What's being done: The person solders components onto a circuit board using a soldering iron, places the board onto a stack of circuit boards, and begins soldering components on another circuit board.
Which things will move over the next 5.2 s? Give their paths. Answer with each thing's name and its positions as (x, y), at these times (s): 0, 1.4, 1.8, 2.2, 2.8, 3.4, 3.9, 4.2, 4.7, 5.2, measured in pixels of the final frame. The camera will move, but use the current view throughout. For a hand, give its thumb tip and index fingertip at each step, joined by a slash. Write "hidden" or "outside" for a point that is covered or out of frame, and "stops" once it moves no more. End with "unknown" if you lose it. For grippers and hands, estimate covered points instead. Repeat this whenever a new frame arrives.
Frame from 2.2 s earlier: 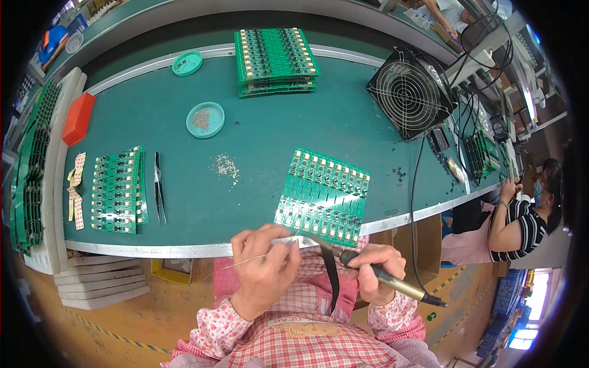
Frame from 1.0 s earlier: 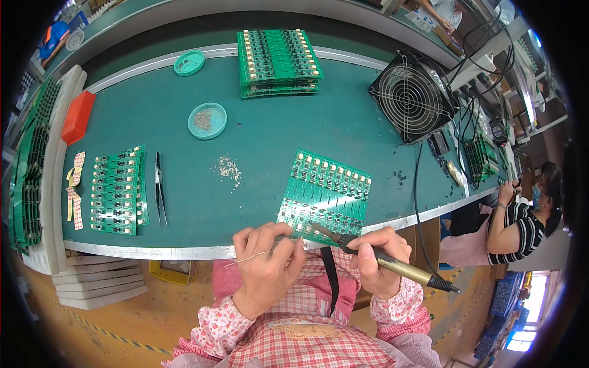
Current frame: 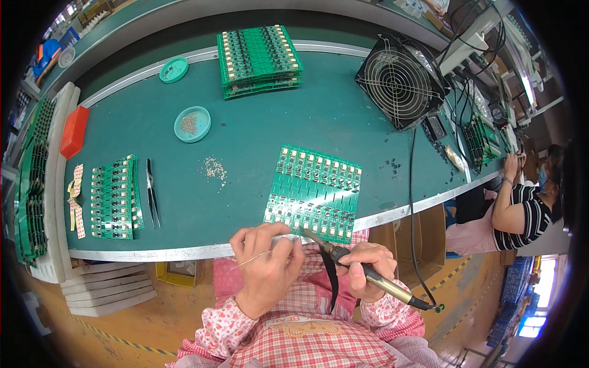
soldering iron: (366, 270) (349, 278) (338, 282) (327, 288) (345, 263) (362, 277) (353, 277) (339, 285) (374, 269) (337, 256)
green circuit board panel: (314, 193) (305, 192) (299, 193) stops
thin solder wire: (260, 255) (248, 251) (248, 253) (247, 252) (262, 282) (251, 260) (255, 258) (254, 256) (258, 252) (235, 257)
left hand: (294, 243)/(289, 248) (280, 244)/(276, 247) (281, 245)/(276, 248) (282, 246)/(276, 249) (298, 275)/(290, 276) (287, 252)/(282, 259) (290, 250)/(286, 251) (289, 248)/(285, 251) (290, 249)/(284, 257) (268, 254)/(263, 260)
right hand: (347, 265)/(347, 258) (328, 271)/(332, 266) (319, 272)/(320, 269) (311, 275)/(310, 273) (323, 269)/(323, 260) (342, 271)/(351, 264) (331, 270)/(336, 265) (325, 275)/(325, 272) (351, 263)/(356, 256) (320, 249)/(328, 240)

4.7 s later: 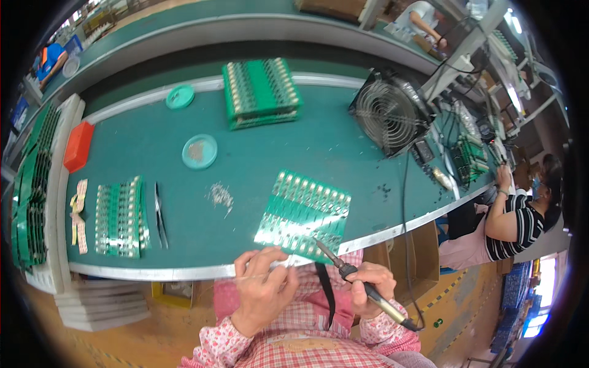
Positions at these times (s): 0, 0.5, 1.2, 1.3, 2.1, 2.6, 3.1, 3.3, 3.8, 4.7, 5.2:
soldering iron: (366, 285) (331, 276) (351, 238) (350, 236) (392, 231) (443, 154) (386, 256) (332, 278) (344, 240) (344, 293) (328, 302)
green circuit board panel: (305, 216) (305, 216) (305, 216) (305, 216) (305, 216) (305, 216) (305, 216) (305, 216) (289, 216) stops
thin solder wire: (258, 275) (237, 280) (244, 275) (244, 275) (250, 274) (239, 277) (258, 291) (263, 304) (249, 283) (254, 284) (256, 281)
left hand: (287, 271)/(282, 279) (267, 276)/(263, 282) (273, 272)/(269, 276) (274, 272)/(269, 276) (278, 271)/(271, 277) (266, 274)/(261, 279) (289, 287)/(285, 290) (299, 302)/(291, 303) (280, 276)/(275, 281) (283, 271)/(280, 275) (284, 271)/(280, 275)
right hand: (344, 281)/(348, 274) (315, 270)/(323, 261) (342, 231)/(339, 236) (340, 230)/(338, 235) (398, 219)/(387, 226) (436, 143)/(436, 137) (371, 254)/(374, 245) (324, 292)/(318, 286) (311, 267)/(335, 228) (324, 290)/(331, 283) (317, 293)/(315, 289)

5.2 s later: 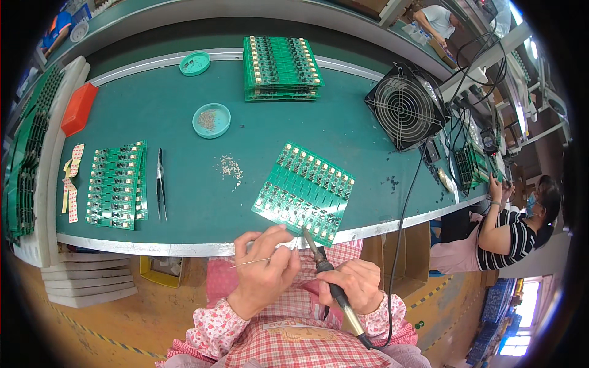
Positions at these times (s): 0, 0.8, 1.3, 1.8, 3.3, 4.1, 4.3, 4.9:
soldering iron: (335, 288) (380, 242) (378, 239) (387, 236) (348, 287) (378, 256) (386, 267) (371, 280)
thin solder wire: (260, 260) (259, 254) (260, 254) (254, 256) (266, 256) (284, 254) (287, 253) (272, 260)
left hand: (291, 252)/(287, 256) (292, 247)/(288, 253) (294, 247)/(289, 251) (289, 248)/(285, 253) (298, 249)/(296, 251) (319, 253)/(312, 252) (317, 258)/(312, 256) (304, 254)/(303, 257)
right hand: (323, 278)/(324, 273) (355, 232)/(358, 234) (347, 230)/(352, 231) (367, 227)/(367, 228) (332, 275)/(337, 272) (386, 250)/(382, 248) (381, 260)/(380, 260) (350, 272)/(361, 267)

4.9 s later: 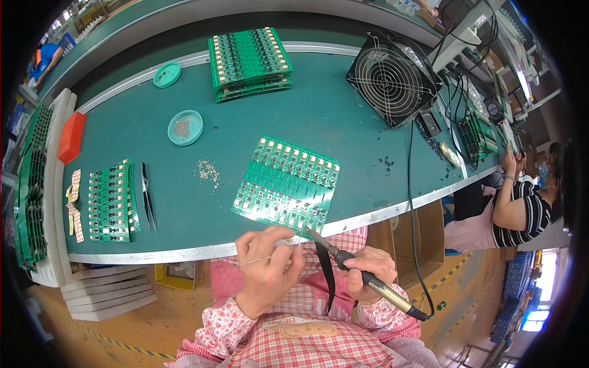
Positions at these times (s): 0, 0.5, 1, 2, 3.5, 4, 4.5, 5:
soldering iron: (364, 275) (351, 283) (372, 274) (376, 246) (333, 215) (355, 242) (364, 275) (356, 280)
thin solder wire: (260, 259) (260, 257) (259, 256) (262, 248) hidden (241, 265) (249, 270) (250, 267)
left hand: (294, 249)/(291, 253) (293, 246)/(290, 250) (292, 246)/(289, 250) (294, 241)/(290, 244) (313, 255)/(300, 255) (279, 257)/(275, 264) (281, 260)/(278, 265) (284, 257)/(279, 263)
right hand: (342, 267)/(351, 261) (330, 273)/(336, 266) (347, 266)/(352, 258) (341, 236)/(347, 236) (328, 231)/(328, 218) (336, 240)/(338, 233) (345, 269)/(349, 263) (336, 275)/(340, 269)

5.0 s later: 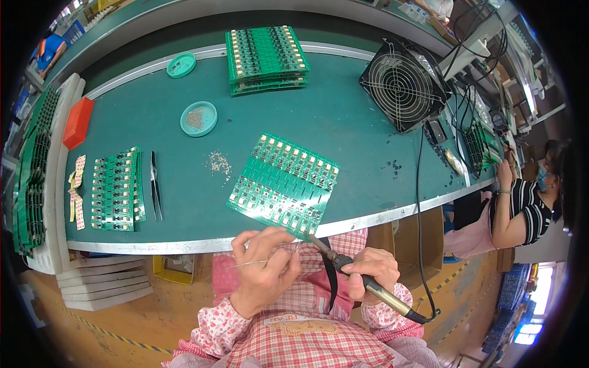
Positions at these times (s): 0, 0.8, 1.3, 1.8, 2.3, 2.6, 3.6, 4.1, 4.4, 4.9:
soldering iron: (364, 279) (369, 285) (384, 233) (382, 236) (394, 244) (386, 264) (357, 289) (383, 269) (381, 259) (384, 244)
thin solder wire: (258, 262) (256, 261) (256, 254) (257, 253) (258, 254) (266, 258) (265, 256) (265, 255) stops
left hand: (291, 254)/(287, 259) (290, 253)/(285, 259) (290, 250)/(287, 254) (291, 249)/(289, 250) (291, 251)/(288, 255) (300, 254)/(296, 259) (298, 252)/(297, 252) stops
right hand: (344, 273)/(349, 267) (352, 279)/(353, 274) (379, 220)/(374, 226) (367, 224)/(365, 229) (379, 235)/(377, 238) (377, 255)/(376, 251) (341, 281)/(346, 276) (368, 266)/(372, 262) (373, 253)/(371, 250) (379, 235)/(372, 236)

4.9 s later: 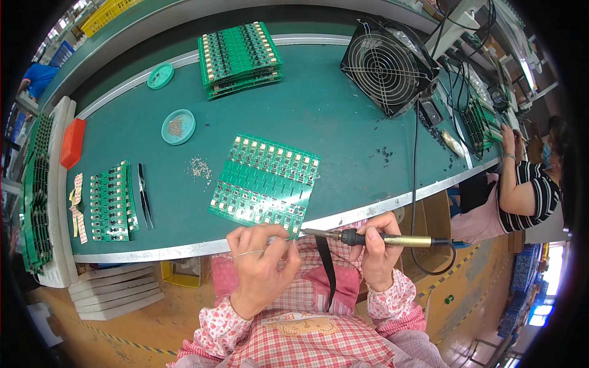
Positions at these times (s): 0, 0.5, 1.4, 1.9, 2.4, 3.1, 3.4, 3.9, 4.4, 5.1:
soldering iron: (375, 238) (389, 237) (358, 190) (355, 195) (366, 196) (357, 189) (354, 192) (379, 215) (400, 249) (378, 262)
green circuit board panel: (266, 184) (266, 184) (268, 191) (274, 186) (279, 182) (271, 146) (270, 145) (282, 176) (298, 190) (298, 190)
thin solder wire: (255, 251) (249, 255) (229, 263) (231, 261) (190, 187) hidden hidden hidden hidden (248, 272)
left hand: (288, 246)/(283, 251) (289, 248)/(281, 255) (278, 257)/(258, 258) (274, 256)/(260, 257) (213, 213)/(205, 207) (212, 138)/(218, 134) (213, 135)/(219, 130) (247, 138)/(252, 141) (261, 186)/(254, 187) (280, 261)/(276, 269)
right hand: (369, 229)/(363, 230) (387, 227)/(381, 227) (330, 190)/(341, 162) (334, 197)/(342, 173) (347, 192)/(354, 174) (330, 195)/(348, 174) (324, 199)/(343, 179) (349, 220)/(369, 205) (385, 246)/(389, 238) (360, 261)/(361, 253)

